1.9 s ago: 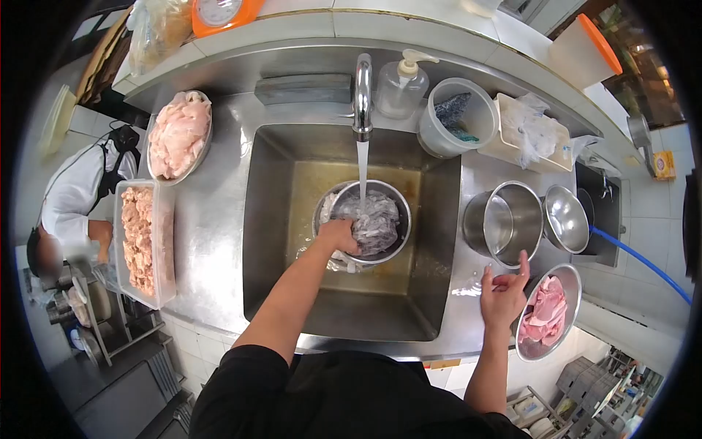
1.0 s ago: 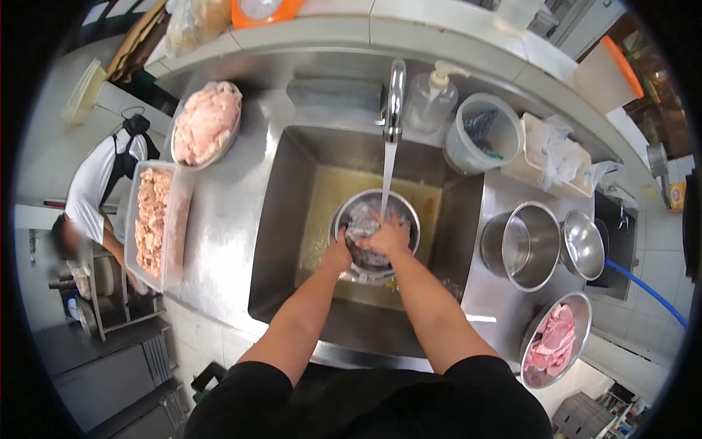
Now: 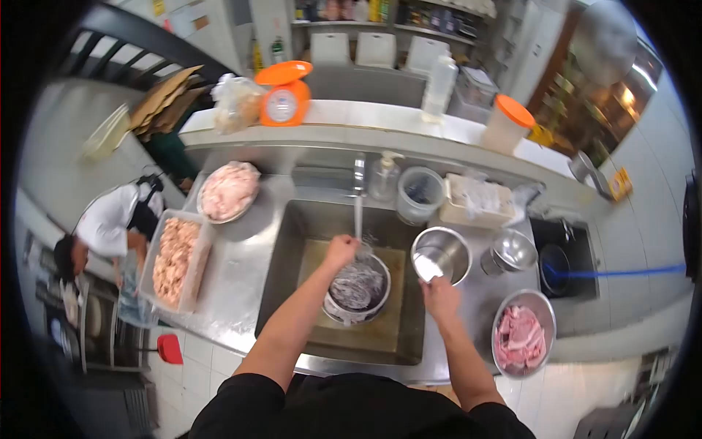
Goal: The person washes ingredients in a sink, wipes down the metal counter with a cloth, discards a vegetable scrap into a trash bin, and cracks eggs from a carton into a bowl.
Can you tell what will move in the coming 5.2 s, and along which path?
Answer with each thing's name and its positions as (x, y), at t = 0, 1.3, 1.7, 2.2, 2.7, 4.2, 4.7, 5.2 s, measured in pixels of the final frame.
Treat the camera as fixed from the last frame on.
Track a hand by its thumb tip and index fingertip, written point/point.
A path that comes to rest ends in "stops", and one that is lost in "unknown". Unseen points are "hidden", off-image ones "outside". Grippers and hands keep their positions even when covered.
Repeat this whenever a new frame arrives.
left hand: (357, 243)/(354, 245) outside outside outside outside unknown
right hand: (419, 287)/(430, 284) (264, 374)/(264, 361) (228, 408)/(231, 406) (223, 414)/(223, 410) outside outside outside outside

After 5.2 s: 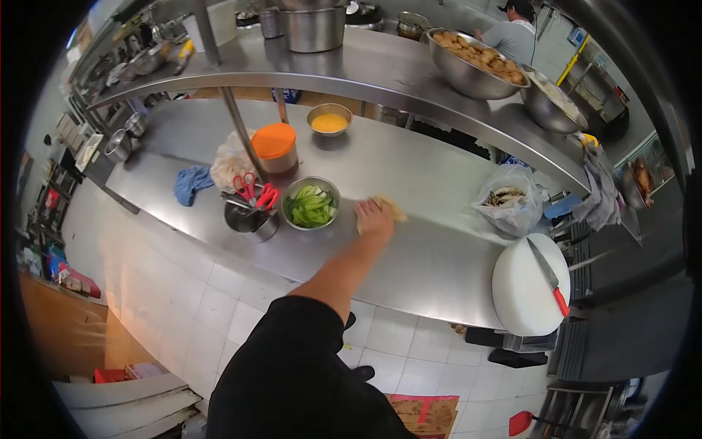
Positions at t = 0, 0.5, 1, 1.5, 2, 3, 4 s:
yellow cleaning cloth: (383, 211) (372, 169) (361, 234) (486, 340) (396, 295) (514, 408) (504, 362)
left hand: (388, 217)/(379, 204) (382, 181)/(377, 164) (381, 254)/(381, 232) (471, 347)/(480, 352) (396, 304)/(404, 293) (523, 397)/(535, 393) (367, 415)/(358, 413)
right hand: (418, 420)/(417, 418) (399, 411)/(399, 409) (408, 429)/(406, 427) outside outside (526, 410)/(519, 402) (510, 361)/(508, 356)

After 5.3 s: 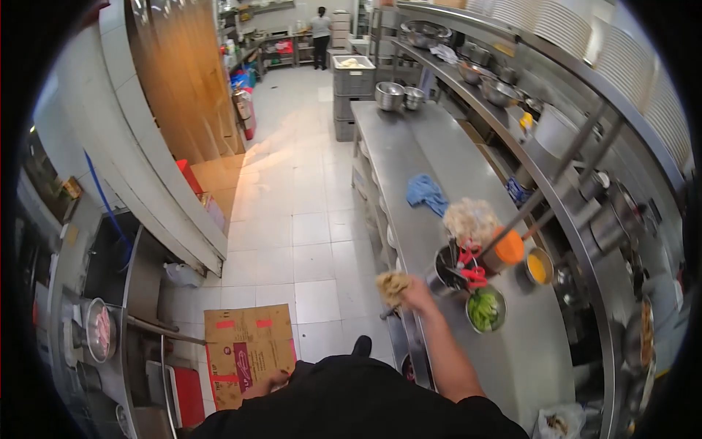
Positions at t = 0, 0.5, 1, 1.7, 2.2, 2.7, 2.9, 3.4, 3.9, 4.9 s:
yellow cleaning cloth: (392, 288) (412, 213) hidden hidden hidden hidden hidden (423, 212) stops
left hand: (289, 376)/(289, 378) (282, 343)/(279, 343) (238, 275)/(236, 276) (332, 435)/(339, 435) outside outside outside outside (257, 346)/(259, 341) (307, 381)/(308, 377)
right hand: (399, 290)/(401, 278) (388, 222)/(405, 206) (376, 185)/(382, 180) (273, 304)/(275, 302) (164, 410)/(162, 409) (103, 421)/(96, 416) (98, 409)/(91, 402) outside outside outside

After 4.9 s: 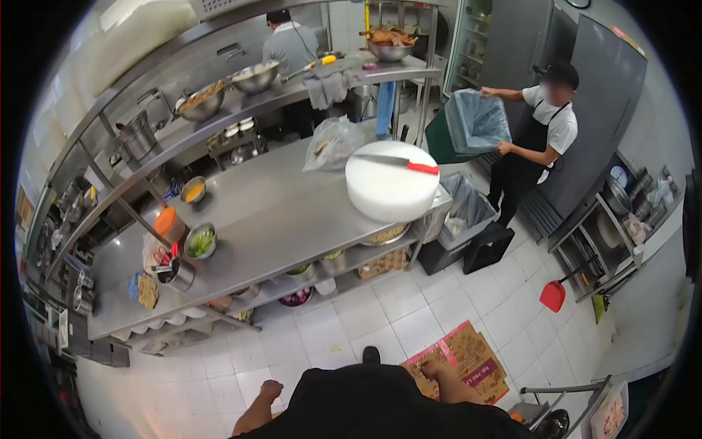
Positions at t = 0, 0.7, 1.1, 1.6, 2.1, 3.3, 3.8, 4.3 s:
left hand: (284, 389)/(283, 389) (292, 389)/(288, 387) (288, 378)/(287, 379) (276, 382)/(274, 385) (273, 386)/(272, 386) (293, 388)/(288, 385) (268, 426)/(267, 424) outside
right hand: (420, 369)/(420, 369) (410, 358)/(412, 363) (402, 355)/(403, 358) (379, 352)/(380, 350) (375, 358)/(376, 357) (397, 352)/(397, 352) (369, 385)/(371, 383) (306, 391)/(309, 388)

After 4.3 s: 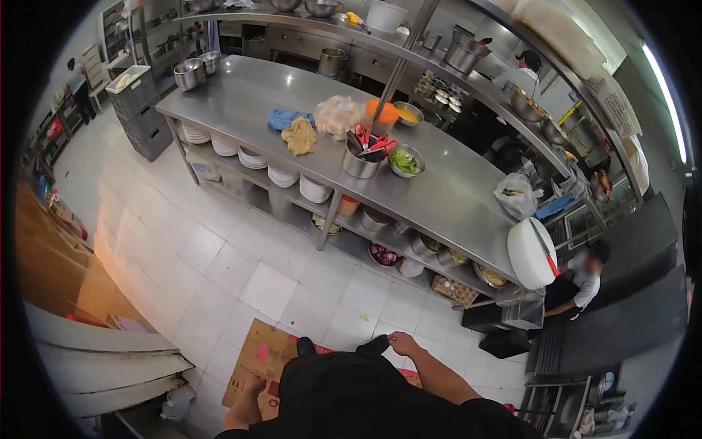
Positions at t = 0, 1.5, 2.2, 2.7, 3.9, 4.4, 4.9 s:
yellow cleaning cloth: (298, 136) (298, 136) (298, 136) (298, 136) (298, 136) (292, 150) (250, 115)
left hand: (265, 378)/(264, 374) (313, 429)/(308, 422) (300, 423)/(295, 419) (262, 391)/(259, 387) (223, 314)/(222, 318) (188, 256)/(188, 259) (179, 220)/(178, 223)
right hand: (390, 341)/(388, 339) outside outside (385, 392)/(384, 390) (288, 220)/(285, 215) (270, 147)/(275, 145) (252, 93)/(266, 87)

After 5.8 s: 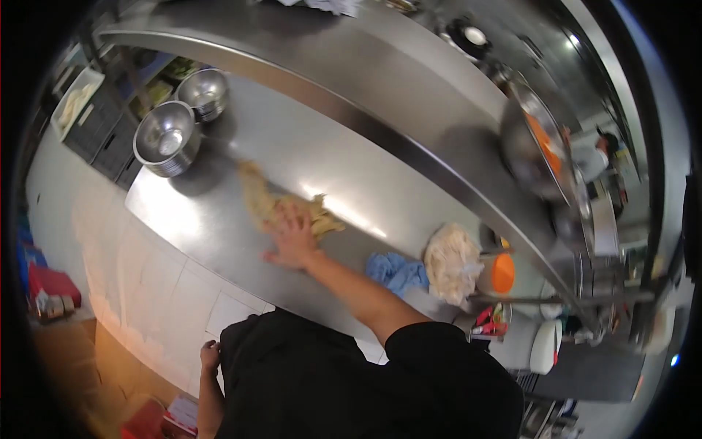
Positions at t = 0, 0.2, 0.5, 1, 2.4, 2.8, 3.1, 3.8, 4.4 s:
yellow cleaning cloth: (287, 213) (291, 281) (437, 384) hidden outside outside outside stops
left hand: (219, 344)/(216, 341) (213, 327)/(211, 323) (217, 332)/(215, 330) (258, 372)/(255, 369) outside outside outside outside outside
right hand: (266, 253)/(270, 219) (292, 318)/(290, 293) (418, 402)/(420, 397) outside outside outside outside outside outside

